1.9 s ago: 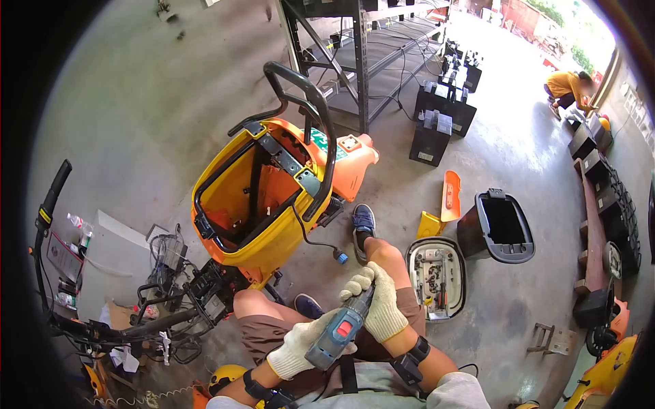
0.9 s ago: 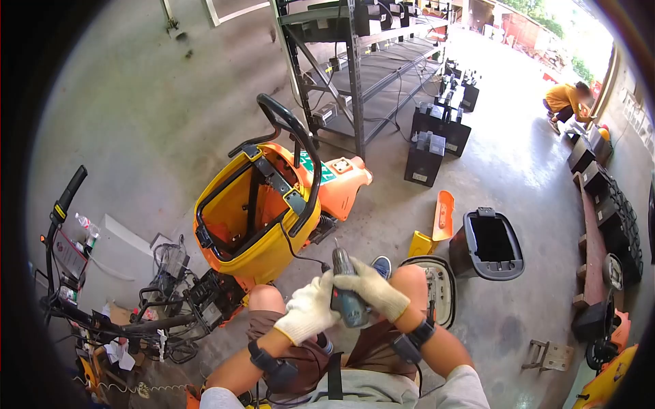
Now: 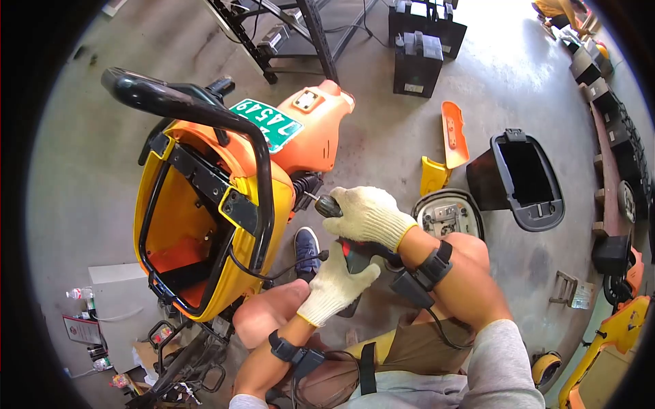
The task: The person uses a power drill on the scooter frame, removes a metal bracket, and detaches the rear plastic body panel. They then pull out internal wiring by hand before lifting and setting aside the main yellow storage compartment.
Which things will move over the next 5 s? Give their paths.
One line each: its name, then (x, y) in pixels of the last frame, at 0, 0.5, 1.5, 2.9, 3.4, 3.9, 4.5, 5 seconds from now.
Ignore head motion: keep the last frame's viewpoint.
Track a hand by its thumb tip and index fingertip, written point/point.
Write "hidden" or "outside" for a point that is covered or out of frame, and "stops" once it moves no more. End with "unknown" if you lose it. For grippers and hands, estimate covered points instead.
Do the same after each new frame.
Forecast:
teal cordless power drill: (356, 248) (349, 243) (351, 241) (356, 227) (357, 231) (353, 249) (352, 242) (349, 237)
left hand: (376, 270)/(342, 245) (371, 257)/(340, 235) (374, 248)/(344, 232) (374, 250)/(352, 242) (376, 250)/(354, 239) (376, 257)/(349, 239) stops
right hand: (333, 223)/(342, 207) (322, 215)/(330, 202) (325, 215)/(328, 202) (324, 200)/(340, 206) (332, 218)/(342, 206) (295, 204)/(303, 200) (299, 201)/(303, 195) (304, 183)/(307, 181)

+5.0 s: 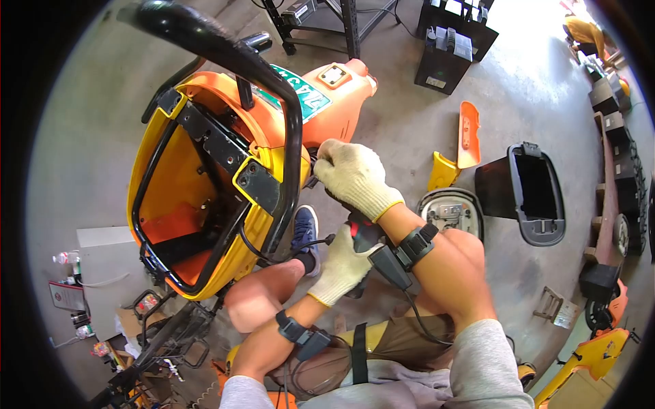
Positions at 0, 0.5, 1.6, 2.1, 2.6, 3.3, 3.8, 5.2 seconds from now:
teal cordless power drill: (359, 225) (371, 250) (489, 363) (469, 198) (496, 87) (233, 28) (233, 76) (224, 84)
left hand: (383, 248)/(357, 229) (373, 284)/(372, 268) outside/(433, 398) (336, 381)/(345, 316) (110, 233)/(110, 204) (143, 176)/(150, 185) (133, 185)/(135, 187) (130, 182)/(139, 184)
right hand: (325, 163)/(326, 160) (476, 215)/(473, 220) (458, 355)/(436, 340) (224, 330)/(229, 321) (485, 126)/(482, 134) (228, 33)/(242, 24) (244, 70)/(242, 57) (234, 78)/(231, 65)

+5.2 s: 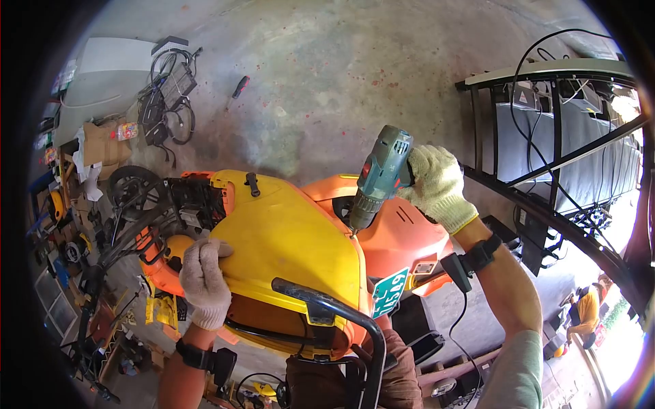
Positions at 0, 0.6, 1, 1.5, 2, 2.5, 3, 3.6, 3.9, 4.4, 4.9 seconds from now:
teal cordless power drill: (382, 172) (384, 170) (392, 172) (410, 177) (463, 208) (464, 298) (421, 354) (397, 332) (381, 354) (358, 351) (344, 349)
left hand: (207, 249)/(217, 244) (271, 234)/(271, 226) (336, 228)/(344, 228) (357, 238)/(351, 235) (353, 236)/(352, 233) (346, 233)/(354, 231) (292, 167)/(305, 156) (250, 400)/(257, 395) (240, 387)/(248, 389) (317, 378)/(315, 375) (345, 359)/(349, 355)
right hand: (393, 190)/(411, 165) (397, 187)/(412, 163) (397, 191)/(416, 166) (412, 197)/(433, 177) (445, 223)/(471, 211) (442, 302)/(466, 294) (408, 355)/(414, 351) (391, 330)/(383, 329) (373, 353)/(367, 352) (352, 351)/(346, 350) (338, 349)/(333, 347)

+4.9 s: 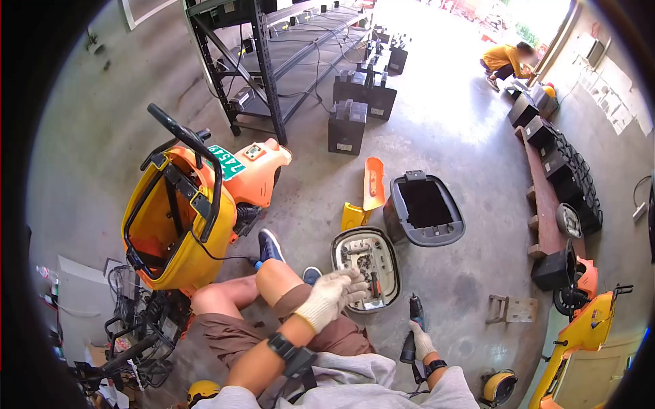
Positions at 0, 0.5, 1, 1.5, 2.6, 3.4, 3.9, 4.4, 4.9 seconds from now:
teal cordless power drill: (416, 317) (405, 309) (389, 289) (386, 292) (334, 236) (333, 234) stops
left hand: (348, 277)/(354, 275) (155, 240)/(153, 229) (154, 245)/(151, 243) (152, 247)/(159, 244) (162, 238)/(169, 246) (165, 242)/(170, 251) (167, 243)/(171, 253) stops
right hand: (409, 323)/(408, 332) (395, 316)/(398, 325) (377, 300)/(382, 309) (373, 300)/(378, 312) (322, 236)/(331, 234) (328, 236)/(335, 226) (328, 233)/(333, 222) (273, 205)/(272, 196) (216, 201)/(228, 189)

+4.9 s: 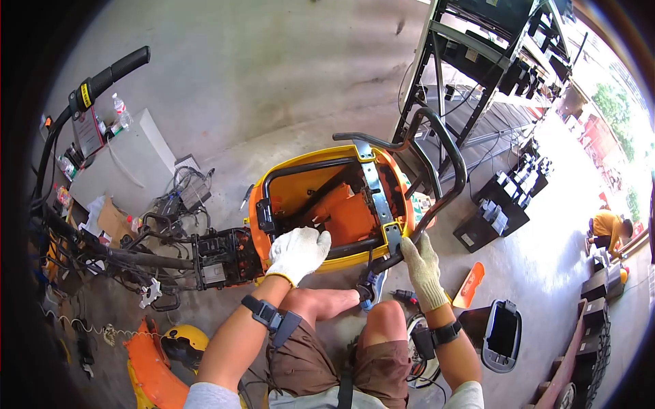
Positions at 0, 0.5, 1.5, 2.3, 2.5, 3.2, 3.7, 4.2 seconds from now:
left hand: (325, 234)/(312, 246) (324, 235)/(312, 246) (323, 232)/(310, 243) (319, 230)/(299, 237) stops
right hand: (404, 241)/(410, 233) (406, 241)/(407, 236) (454, 307)/(448, 306) (421, 390)/(419, 393) (422, 387)/(419, 391) (418, 388)/(416, 389) stops

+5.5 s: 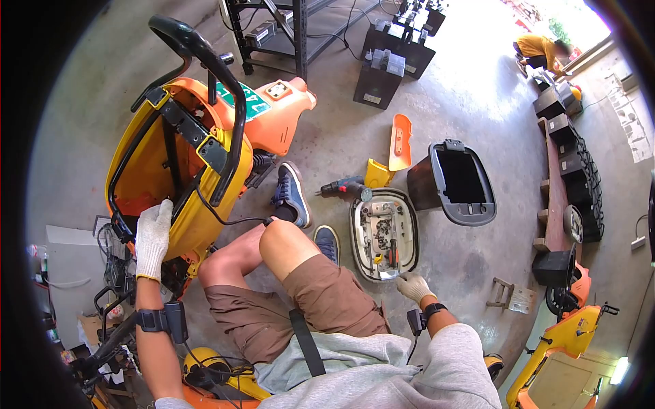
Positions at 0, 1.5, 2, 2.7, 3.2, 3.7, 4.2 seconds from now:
black tubular metal rear rack bracket: (215, 72) (215, 72) (210, 68) (212, 63) (222, 71) (166, 82) (113, 168)
left hand: (166, 200)/(164, 218) (207, 203)/(189, 184) (222, 205)/(199, 176) (220, 207)/(198, 183) (225, 209)/(202, 183) (215, 195)/(191, 161) (66, 242)/(84, 192)
right hand: (396, 280)/(399, 281) (325, 178)/(323, 172) (174, 9)/(181, 33) (271, 91)/(278, 63) (232, 104)/(259, 60) (96, 90)/(114, 54) (88, 262)/(63, 235)

